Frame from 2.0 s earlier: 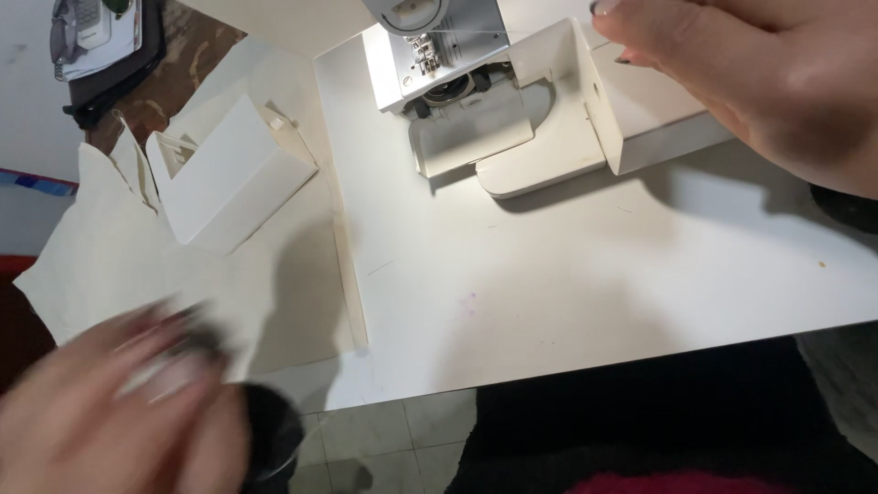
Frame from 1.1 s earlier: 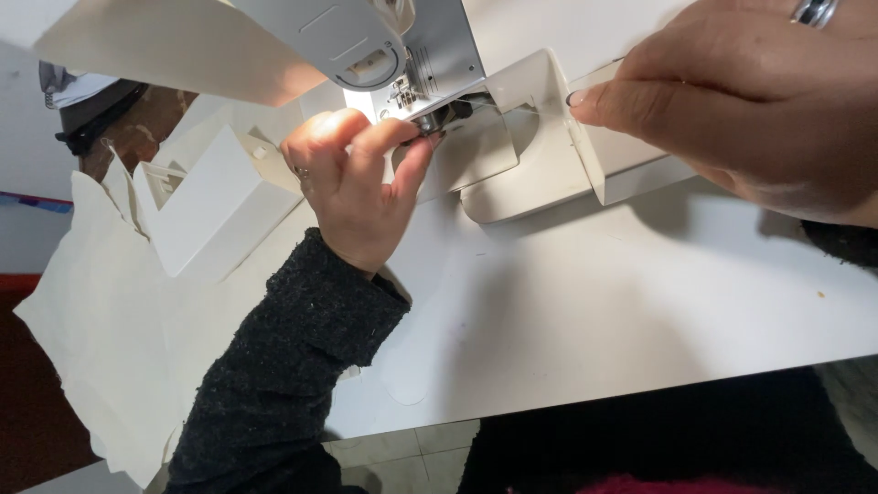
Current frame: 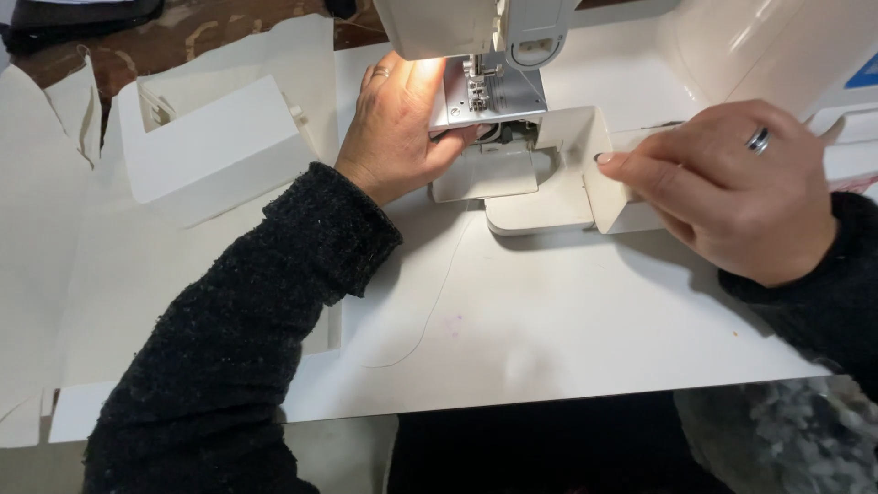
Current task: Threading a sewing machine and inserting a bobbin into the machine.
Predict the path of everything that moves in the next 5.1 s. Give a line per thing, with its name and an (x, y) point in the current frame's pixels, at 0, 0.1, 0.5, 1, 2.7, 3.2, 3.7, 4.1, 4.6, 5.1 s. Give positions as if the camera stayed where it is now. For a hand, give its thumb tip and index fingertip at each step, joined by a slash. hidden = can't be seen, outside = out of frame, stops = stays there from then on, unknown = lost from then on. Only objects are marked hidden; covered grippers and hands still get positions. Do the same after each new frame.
metal bobbin case with bobbin: (481, 134) (485, 131) hidden hidden (492, 98) stops
white sewing thread: hidden hidden hidden hidden hidden hidden hidden (644, 324) (829, 333) (752, 109)
left hand: (480, 130)/(460, 59) (479, 130)/(460, 53) (502, 152)/(513, 127) (506, 169)/(494, 149) (529, 179)/(546, 178) (487, 166)/(504, 162) (501, 209)/(522, 207) (610, 302)/(634, 297) (754, 311)/(875, 301) outside
right hand: (633, 172)/(618, 162) (624, 179)/(606, 169) (563, 210)/(535, 197) (524, 228)/(496, 216) unknown

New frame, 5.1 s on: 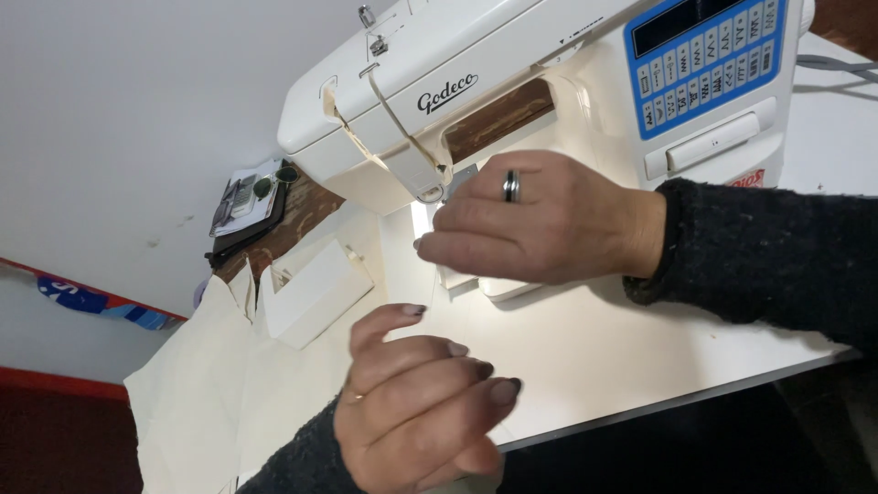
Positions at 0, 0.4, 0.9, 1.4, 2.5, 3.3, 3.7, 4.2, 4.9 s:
white sewing thread: (431, 288) (463, 303) (492, 301) hidden hidden hidden hidden hidden hidden
left hand: (511, 419)/(499, 379) (451, 265)/(464, 243) (463, 309)/(443, 296) (366, 164)/(299, 84) (342, 156)/(302, 90) (336, 161)/(291, 102) (434, 240)/(413, 222) (390, 281)/(403, 288) (482, 338)/(472, 331)
right hand: (453, 252)/(432, 242) (497, 355)/(484, 348) (534, 339)/(549, 295) (518, 283)/(500, 254) (524, 288)/(504, 262) (524, 290)/(506, 264) (522, 292)/(502, 265) (525, 292)/(502, 266) (527, 288)/(509, 269)

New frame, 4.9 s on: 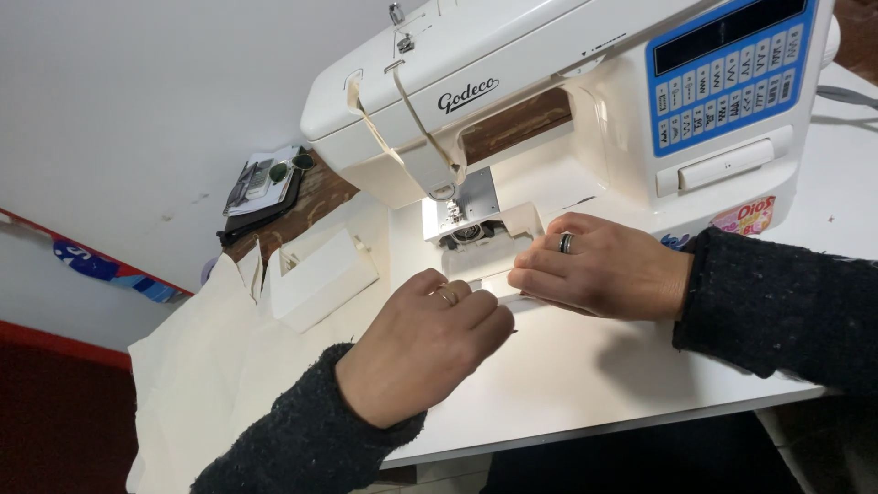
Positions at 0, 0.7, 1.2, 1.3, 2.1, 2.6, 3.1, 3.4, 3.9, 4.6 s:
white sewing thread: hidden hidden (362, 96) (358, 86) (430, 31) (403, 35) (400, 39) (411, 37) (411, 42) (399, 33)
left hand: (489, 339)/(479, 331) (381, 169)/(369, 118) (353, 101)/(359, 76) (353, 89)/(365, 66) (415, 28)/(421, 47) (385, 10)/(405, 51) (383, 2)/(400, 68) outside/(410, 49) (395, 49)/(385, 61) (382, 35)/(376, 51)

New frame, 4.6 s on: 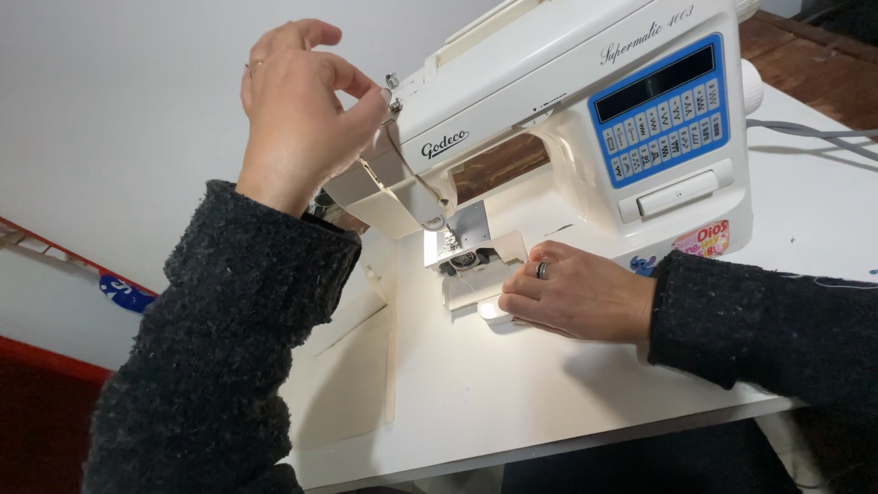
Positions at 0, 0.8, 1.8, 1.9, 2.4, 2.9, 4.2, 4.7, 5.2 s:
white sewing thread: (387, 96) (394, 106) (408, 102) (398, 94) (389, 91) (386, 89) (224, 174) (185, 207) (194, 234)
left hand: (373, 98)/(368, 110) (383, 110)/(371, 120) (404, 97)/(398, 118) (395, 93)/(394, 115) (385, 86)/(382, 104) (368, 85)/(374, 95) (61, 274)/(60, 285) outside/(16, 277) (60, 219)/(69, 212)
right hand: (520, 324)/(515, 303) (519, 324)/(516, 303) (519, 324)/(515, 302) (517, 317)/(510, 296) (426, 77)/(411, 57) (402, 100)/(403, 80) (398, 91)/(401, 81) (374, 92)/(361, 83) (268, 145)/(288, 89)

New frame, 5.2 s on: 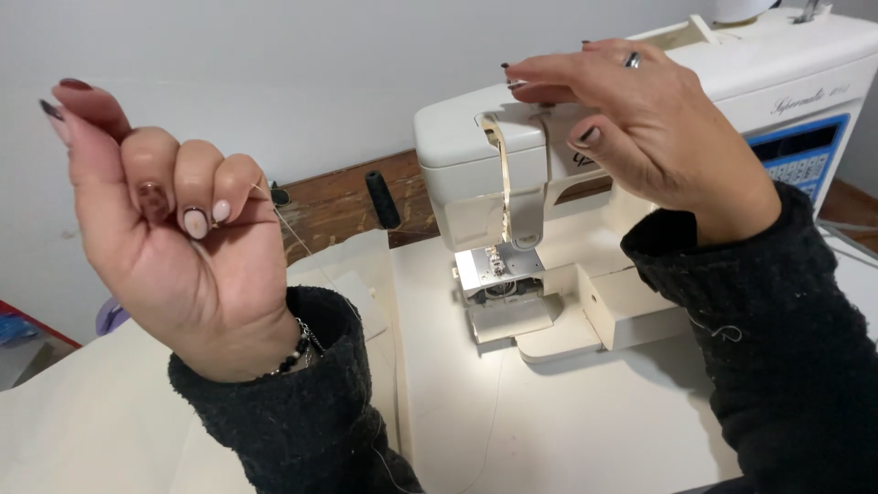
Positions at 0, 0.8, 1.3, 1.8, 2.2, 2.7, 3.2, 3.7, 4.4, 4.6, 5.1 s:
white sewing thread: (280, 217) (336, 187) (296, 157) (308, 136) (467, 98) (501, 66) (524, 115) (526, 114) (582, 85) (590, 85) (494, 140)
left hand: (74, 152)/(102, 145) (166, 139)/(193, 146) (184, 125)/(219, 115) (213, 106)/(249, 102) (228, 128)/(227, 110) (565, 191)/(526, 120) (567, 184)/(518, 120) (561, 181)/(513, 113) (567, 196)/(541, 133) (562, 183)/(544, 130) (465, 148)/(468, 166)
right hand: (570, 135)/(522, 68) (478, 247)/(472, 185) (444, 221)/(437, 219) (528, 77)/(532, 71) (502, 47)/(503, 47) (490, 42)/(485, 41) (584, 86)/(541, 105) (598, 75)/(545, 122) outside/(711, 75) (869, 68)/(714, 73) (844, 52)/(720, 59)

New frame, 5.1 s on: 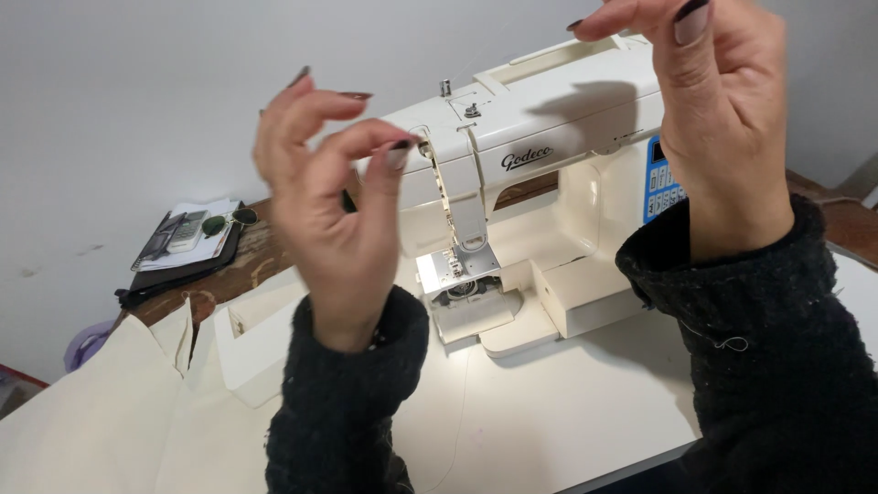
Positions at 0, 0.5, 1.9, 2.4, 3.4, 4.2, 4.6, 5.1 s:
white sewing thread: (428, 134) (343, 182) (509, 220) (486, 181) (490, 188) (485, 193) (490, 204) (468, 256)
left hand: (404, 143)/(409, 161) (308, 230)/(298, 227) (504, 225)/(528, 222) (490, 193)/(514, 196) (493, 205)/(518, 201) (488, 207)/(513, 207) (493, 220)/(515, 219) (458, 283)/(477, 278)
right hand: (695, 38)/(614, 52) (464, 173)/(452, 138) unknown

